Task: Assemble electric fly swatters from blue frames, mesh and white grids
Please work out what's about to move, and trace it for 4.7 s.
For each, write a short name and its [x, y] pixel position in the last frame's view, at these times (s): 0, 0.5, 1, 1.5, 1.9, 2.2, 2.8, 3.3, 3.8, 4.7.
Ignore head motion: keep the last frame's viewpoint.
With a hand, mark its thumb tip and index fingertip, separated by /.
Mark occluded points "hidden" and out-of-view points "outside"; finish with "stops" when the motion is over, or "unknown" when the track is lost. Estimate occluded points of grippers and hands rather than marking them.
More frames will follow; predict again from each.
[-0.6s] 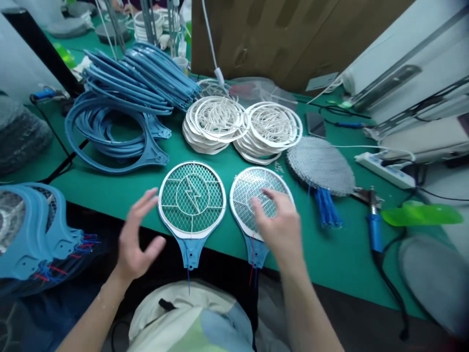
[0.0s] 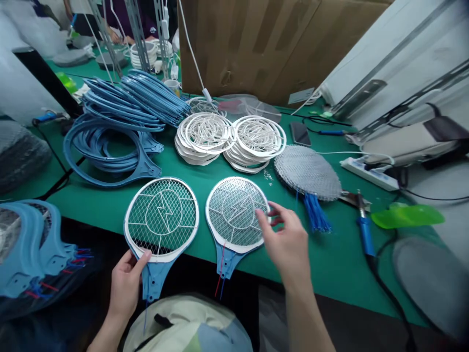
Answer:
blue swatter frame with white lightning grid: [161, 222] [242, 207] [254, 210] [241, 212] stops
left hand: [154, 252]/[150, 252] [217, 253]/[198, 214] [222, 200]/[215, 195] [222, 202]/[213, 194] [215, 199]/[212, 192] [214, 199]/[212, 192] [242, 231]/[249, 212] [242, 232]/[248, 212] [243, 203]/[238, 177] [251, 194]/[251, 174]
right hand: [253, 213]/[259, 206] [275, 229]/[264, 225] [292, 221]/[284, 209] [277, 217]/[278, 208] [274, 218]/[276, 212] [273, 214]/[274, 208] [265, 216]/[277, 203] [258, 213]/[278, 197] [263, 191]/[272, 178] [254, 187]/[251, 173]

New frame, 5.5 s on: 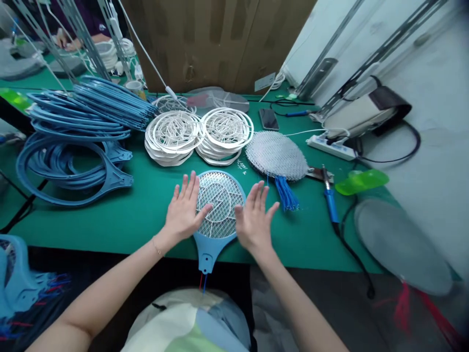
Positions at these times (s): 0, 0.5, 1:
blue swatter frame with white lightning grid: [216, 208] [215, 209] [217, 236]
left hand: [214, 210]/[203, 182] [220, 191]/[217, 169] [190, 212]/[181, 193]
right hand: [228, 208]/[246, 188] [221, 184]/[222, 170] unknown

